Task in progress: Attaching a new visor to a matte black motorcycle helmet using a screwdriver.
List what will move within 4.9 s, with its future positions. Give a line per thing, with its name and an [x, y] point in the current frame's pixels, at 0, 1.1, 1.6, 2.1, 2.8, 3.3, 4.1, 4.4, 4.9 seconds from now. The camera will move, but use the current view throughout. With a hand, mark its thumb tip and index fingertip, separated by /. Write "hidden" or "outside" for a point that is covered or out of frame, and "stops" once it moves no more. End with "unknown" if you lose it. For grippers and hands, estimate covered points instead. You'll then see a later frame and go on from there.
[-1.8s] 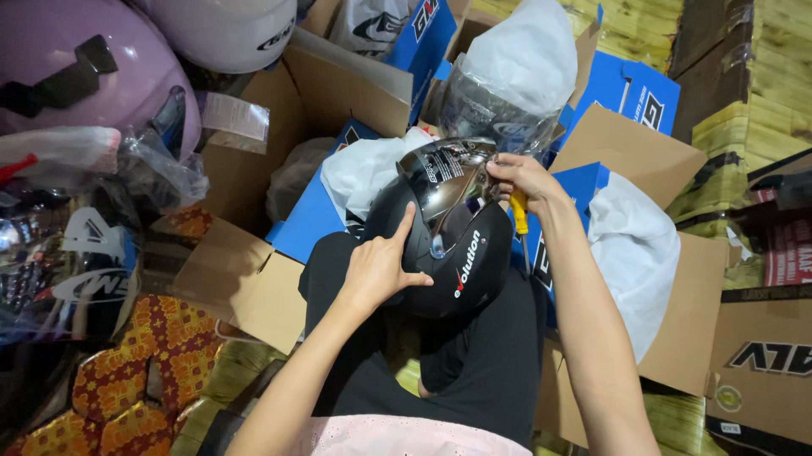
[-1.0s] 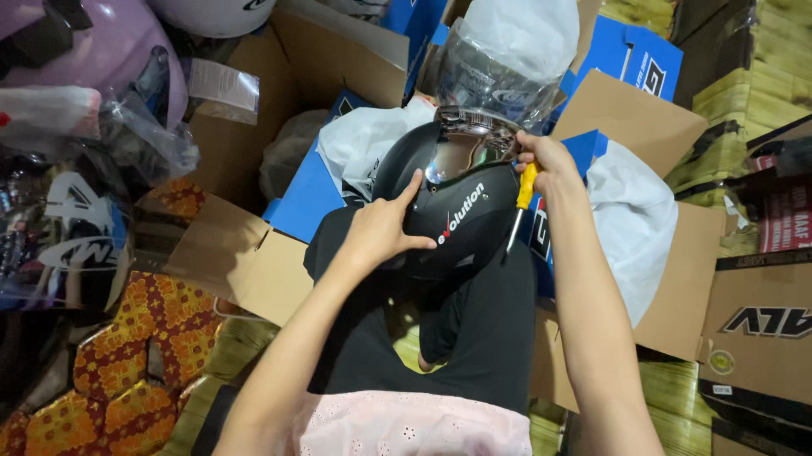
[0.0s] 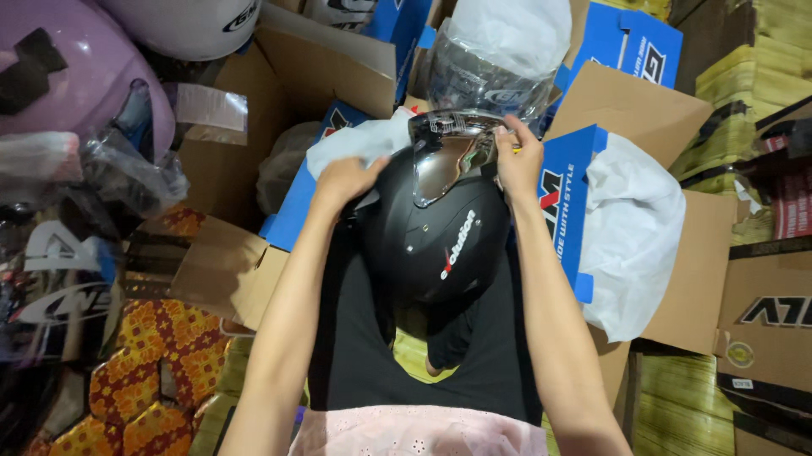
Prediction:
matte black helmet: [438, 225] [439, 223] [447, 226] [450, 225] [446, 182] stops
mirrored visor: [454, 152] [464, 151] [465, 155] [468, 152] [459, 115] [461, 126] [461, 127] [465, 118] [464, 120]
yellow-handled screwdriver: hidden [520, 212] [517, 192] [551, 279] [548, 219] [534, 182] stops
black visor side cover: [364, 200] [405, 214] [421, 199] [427, 200] hidden hidden [410, 163] [451, 158] [457, 174]
left hand: [392, 161]/[368, 173] [434, 256]/[395, 183] [458, 223]/[429, 154] [456, 228]/[456, 171] [447, 185]/[444, 134] [425, 162]/[444, 141] [374, 161]/[376, 160] [426, 119]/[430, 118] [420, 142]/[425, 125]
right hand: [498, 127]/[505, 110] [509, 141]/[517, 143] [511, 145]/[512, 136] [504, 229]/[504, 216] [510, 172]/[497, 157] [494, 112]/[499, 123] [497, 113]/[502, 118] stops

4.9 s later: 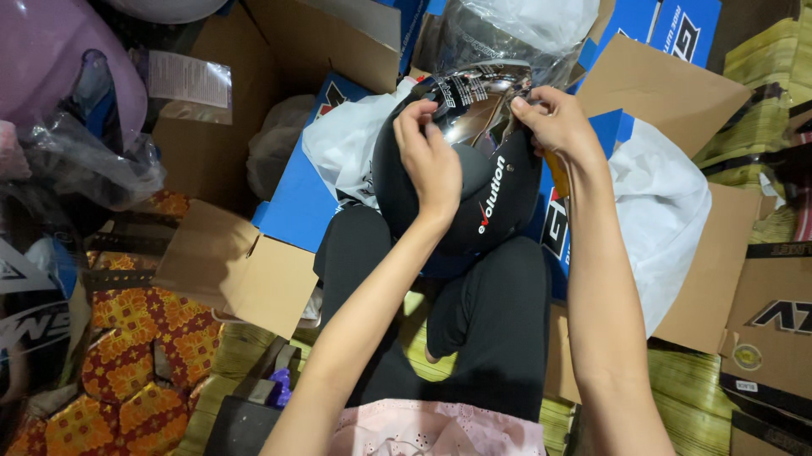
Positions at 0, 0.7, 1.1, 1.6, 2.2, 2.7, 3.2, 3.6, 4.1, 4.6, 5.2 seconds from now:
black visor side cover: [469, 170] [456, 198] [458, 185] [461, 170] [456, 184] stops
left hand: [430, 132]/[436, 114] [470, 206]/[462, 193] [477, 132]/[465, 140] [455, 222]/[470, 148] [451, 232]/[465, 158] [452, 222]/[463, 155] [454, 230]/[470, 161] [456, 225]/[467, 151] [469, 228]/[469, 151] [467, 226]/[467, 150] [468, 219]/[467, 150]
right hand: [513, 96]/[519, 99] [515, 98]/[520, 102] [513, 100]/[518, 105] [514, 101]/[522, 106] [517, 101]/[521, 104] [517, 102]/[522, 106] [523, 104]/[524, 106] [520, 102]/[521, 104] [520, 101]/[527, 107] [519, 105]/[527, 116] [516, 109]/[540, 124]

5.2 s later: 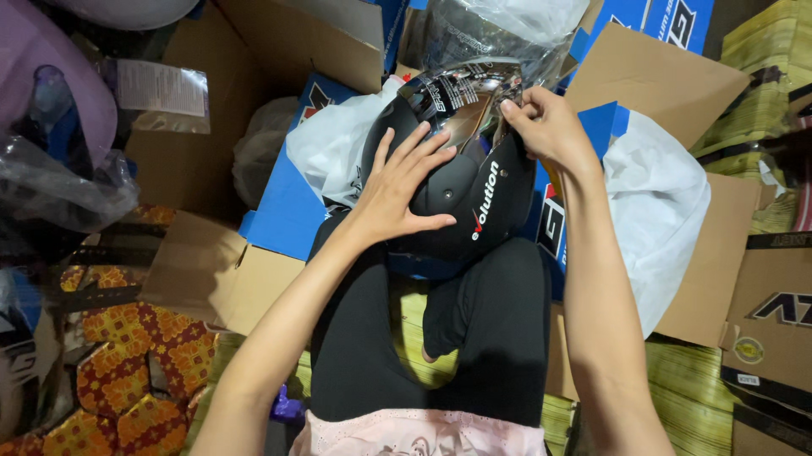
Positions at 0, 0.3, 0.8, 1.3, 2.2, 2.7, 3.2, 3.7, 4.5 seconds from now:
matte black helmet: [449, 177] [447, 176] [457, 177] [466, 179] [439, 183] [436, 184] [439, 187] stops
mirrored visor: [467, 101] [463, 101] [466, 105] [481, 97] [459, 104] [458, 103] [466, 106] [465, 119] [469, 117]
yellow-handled screwdriver: [554, 180] [552, 181] [549, 183] [544, 203] [532, 245] [504, 248] [510, 246] [504, 251] [508, 203]
left hand: [458, 227]/[455, 156] [451, 230]/[450, 154] [445, 231]/[448, 155] [443, 231]/[447, 155] [455, 233]/[454, 157] [460, 234]/[458, 156] [469, 230]/[468, 153] [471, 236]/[472, 155] [476, 228]/[475, 156]
right hand: [506, 109]/[532, 124] [499, 108]/[521, 122] [524, 99]/[526, 100] [508, 172]/[518, 172] [485, 189]/[478, 181] [450, 194]/[449, 185] [463, 190]/[468, 179] [464, 190]/[468, 181] [620, 151]/[613, 158]

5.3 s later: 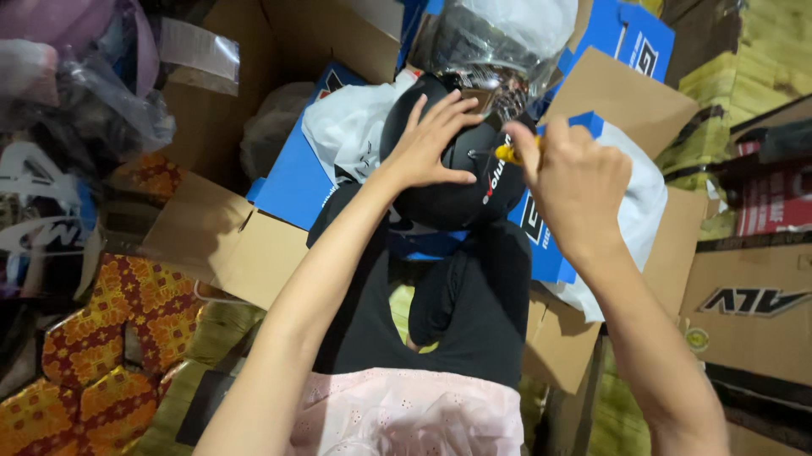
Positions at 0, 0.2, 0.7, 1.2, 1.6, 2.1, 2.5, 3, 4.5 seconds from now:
right hand: [506, 141]/[555, 159] [528, 168]/[531, 138] [505, 133]/[552, 140] [497, 128]/[542, 137] [533, 159]/[533, 134] [531, 169]/[541, 117] [512, 129]/[564, 155] [506, 138]/[568, 151] [534, 171]/[533, 139]

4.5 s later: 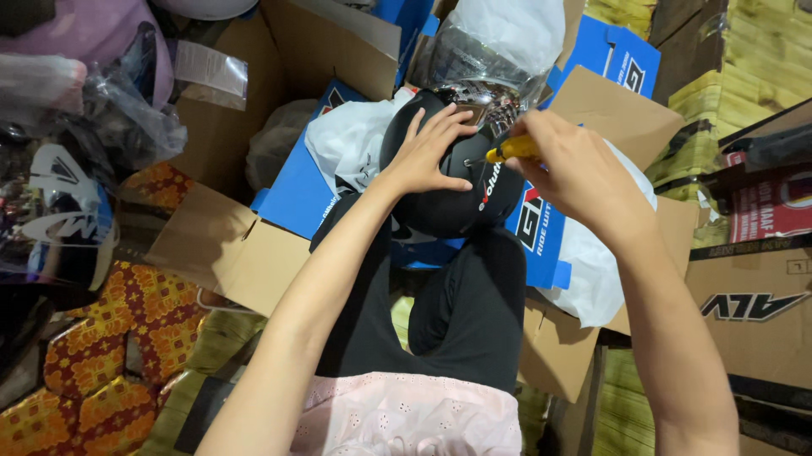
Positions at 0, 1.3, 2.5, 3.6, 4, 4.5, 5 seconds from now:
yellow-handled screwdriver: [505, 151] [504, 155] [496, 161] [504, 153] [495, 160] [501, 158] [542, 173]
left hand: [478, 199]/[481, 136] [481, 199]/[483, 136] [483, 198]/[486, 134] [484, 199]/[486, 135] [484, 199]/[487, 135] [481, 198]/[484, 137] [375, 112]/[375, 118]
right hand: [521, 174]/[519, 144] [505, 163]/[546, 159] [506, 162]/[546, 175] [509, 172]/[519, 155] [519, 182]/[513, 163] [502, 183]/[524, 167] [526, 187]/[548, 174]

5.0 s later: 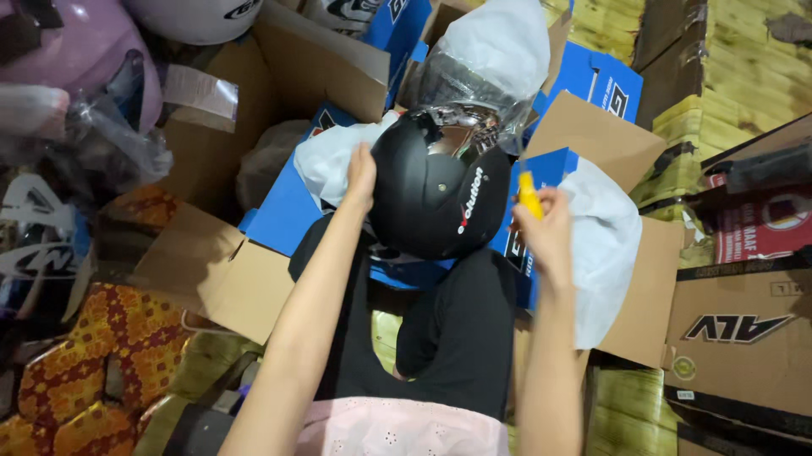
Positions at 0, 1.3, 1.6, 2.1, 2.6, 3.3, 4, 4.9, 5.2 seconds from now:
matte black helmet: [439, 187] [476, 187] [453, 190] [399, 153] [411, 194] [411, 199] [414, 197] [416, 202] [417, 203]
mirrored visor: [462, 134] [459, 85] [442, 100] [356, 75] [408, 126] [413, 120] [426, 139] [431, 143] [431, 135]
yellow-handled screwdriver: [528, 194] hidden hidden [537, 210] [493, 171] [504, 169] [550, 193] [494, 186] [463, 192]
black visor side cover: hidden hidden hidden hidden [479, 165] [487, 162] [520, 180] [470, 180] [440, 193]
left hand: [364, 134]/[365, 139] [390, 144]/[343, 109] [372, 157]/[383, 170] [311, 142]/[347, 146] [357, 161]/[367, 172] [389, 88]/[355, 117] [431, 138]/[391, 126] [434, 154]/[400, 130] [435, 151]/[399, 129]
right hand: [512, 208]/[533, 195] [505, 181]/[490, 191] [494, 170]/[489, 177] [508, 202]/[516, 213] [472, 171]/[496, 174] [481, 167]/[492, 176] [520, 197]/[536, 194] [470, 201]/[490, 160] [441, 221]/[459, 171]

